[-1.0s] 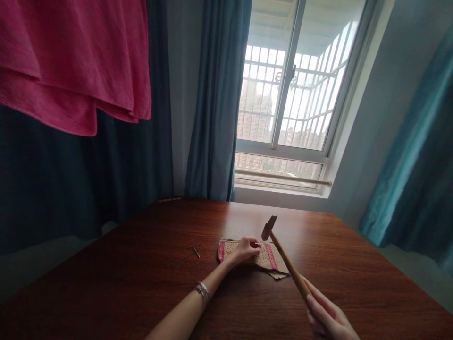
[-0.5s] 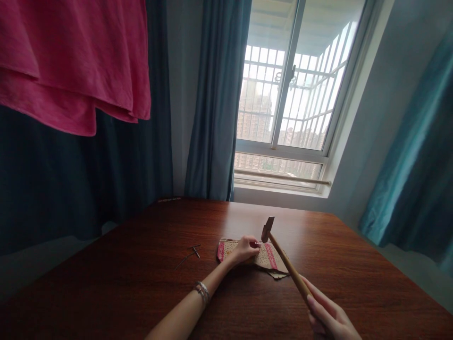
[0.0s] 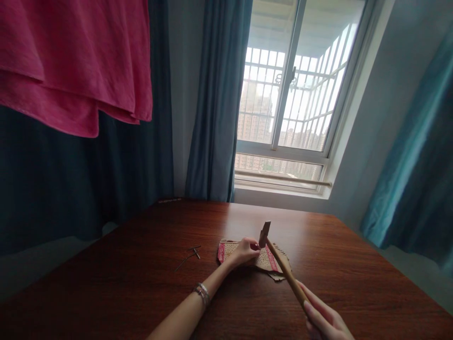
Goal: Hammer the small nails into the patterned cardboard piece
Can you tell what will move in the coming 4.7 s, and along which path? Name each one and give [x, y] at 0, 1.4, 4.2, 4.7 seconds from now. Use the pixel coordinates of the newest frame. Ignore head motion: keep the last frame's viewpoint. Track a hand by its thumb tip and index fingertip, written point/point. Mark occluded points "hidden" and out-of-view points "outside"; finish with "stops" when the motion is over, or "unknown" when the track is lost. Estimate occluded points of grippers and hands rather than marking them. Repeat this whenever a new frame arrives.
wooden-handled hammer: [285, 270] [287, 270] [315, 280] [318, 284]
left hand: [258, 252]/[260, 252] [258, 252]/[260, 252] [248, 245]/[256, 235] [248, 244]/[255, 236]
right hand: [307, 302]/[295, 283] [308, 303]/[296, 282] [325, 308]/[323, 296] [273, 256]/[264, 252]

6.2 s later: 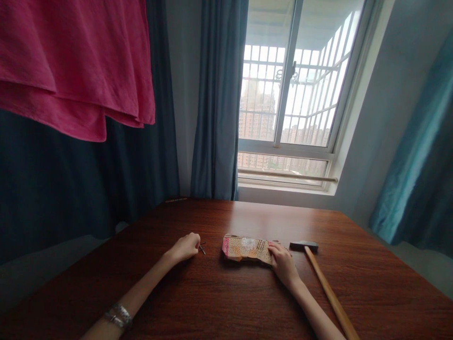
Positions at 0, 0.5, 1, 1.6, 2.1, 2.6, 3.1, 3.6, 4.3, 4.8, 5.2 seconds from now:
wooden-handled hammer: [321, 279] [321, 279] [321, 279] [321, 279] [321, 279] [321, 279] [321, 279] [321, 279] [321, 279] [308, 271] [295, 264]
small metal nail: [200, 246] [225, 239] [262, 248] [267, 242] stops
left hand: [195, 249]/[197, 250] [225, 241]/[225, 242] [264, 252]/[264, 254] [258, 244]/[263, 229] [259, 247]/[265, 231] [263, 247]/[265, 235] [266, 247]/[266, 244] [265, 245]/[266, 245] stops
right hand: [274, 254]/[266, 248] [277, 249]/[270, 243] [266, 251]/[262, 250] [270, 242]/[268, 242] [267, 243]/[266, 242] [267, 245]/[263, 245] [267, 247]/[263, 248] [270, 246]/[265, 246] [333, 307]/[338, 299] unknown

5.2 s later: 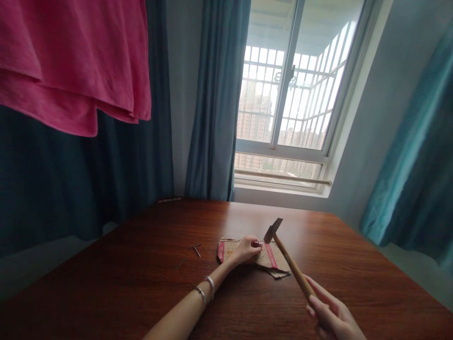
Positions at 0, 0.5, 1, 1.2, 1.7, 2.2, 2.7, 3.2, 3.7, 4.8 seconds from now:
wooden-handled hammer: [294, 267] [294, 266] [292, 267] [294, 264] [293, 266] [290, 268] [292, 266] [298, 265] [320, 275] [323, 282]
left hand: [260, 249]/[261, 250] [260, 249]/[261, 250] [260, 250]/[261, 250] [259, 250]/[261, 250] [259, 250]/[262, 250] [259, 250]/[262, 251] [259, 250]/[262, 250] [260, 250]/[262, 248] [253, 233]/[258, 237] [252, 233]/[258, 237]
right hand: [311, 294]/[303, 278] [309, 289]/[300, 271] [309, 288]/[300, 272] [309, 288]/[300, 271] [308, 290]/[299, 273] [307, 291]/[299, 275] [306, 291]/[298, 274] [312, 292]/[308, 276] [334, 301]/[328, 289] [285, 257]/[277, 252]

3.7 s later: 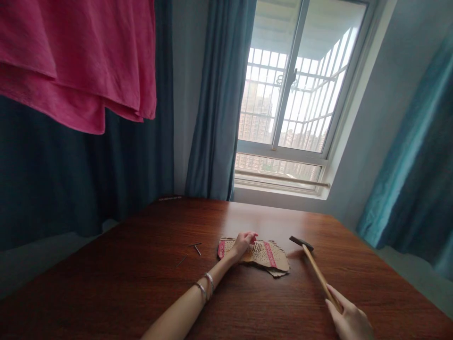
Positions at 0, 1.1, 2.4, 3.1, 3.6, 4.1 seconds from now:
small metal nail: [183, 260] [183, 260] hidden hidden [248, 247] [267, 243]
left hand: [253, 233]/[258, 236] [252, 232]/[258, 236] [195, 253]/[195, 250] [181, 258]/[185, 256] [248, 249]/[248, 251] [268, 244]/[268, 247]
right hand: [331, 300]/[326, 287] [284, 256]/[276, 251] [270, 255]/[262, 250] [271, 253]/[263, 249] [269, 251]/[263, 249] [271, 244]/[267, 243]

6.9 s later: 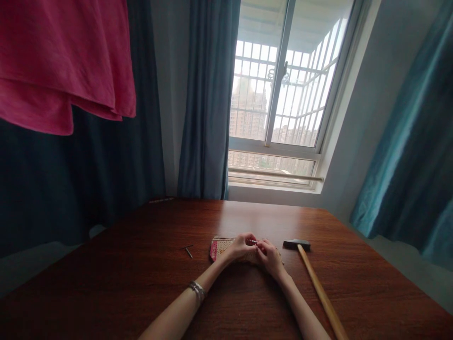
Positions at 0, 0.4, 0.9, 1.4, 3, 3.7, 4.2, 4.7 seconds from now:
wooden-handled hammer: [313, 276] [313, 276] [313, 276] [313, 276] [315, 278] [308, 270] [300, 264] [283, 265]
right hand: [258, 248]/[255, 250] [258, 248]/[255, 251] [258, 246]/[257, 246] [261, 243]/[259, 241] [319, 287]/[316, 290] [317, 283]/[312, 274] [301, 288]/[302, 270] [290, 293]/[287, 269]

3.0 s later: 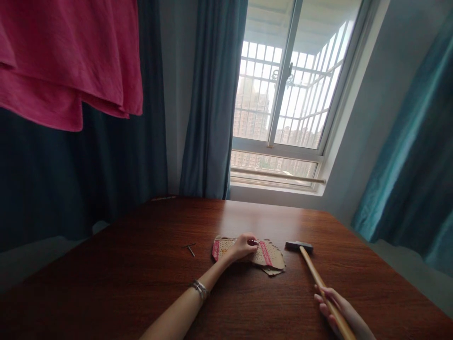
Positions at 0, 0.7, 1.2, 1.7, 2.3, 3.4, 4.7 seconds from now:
wooden-handled hammer: [318, 280] [311, 272] [304, 265] [287, 266] hidden [284, 269] [283, 268]
right hand: [322, 289]/[319, 292] [320, 285]/[315, 276] [305, 289]/[305, 271] [294, 294]/[291, 270] unknown

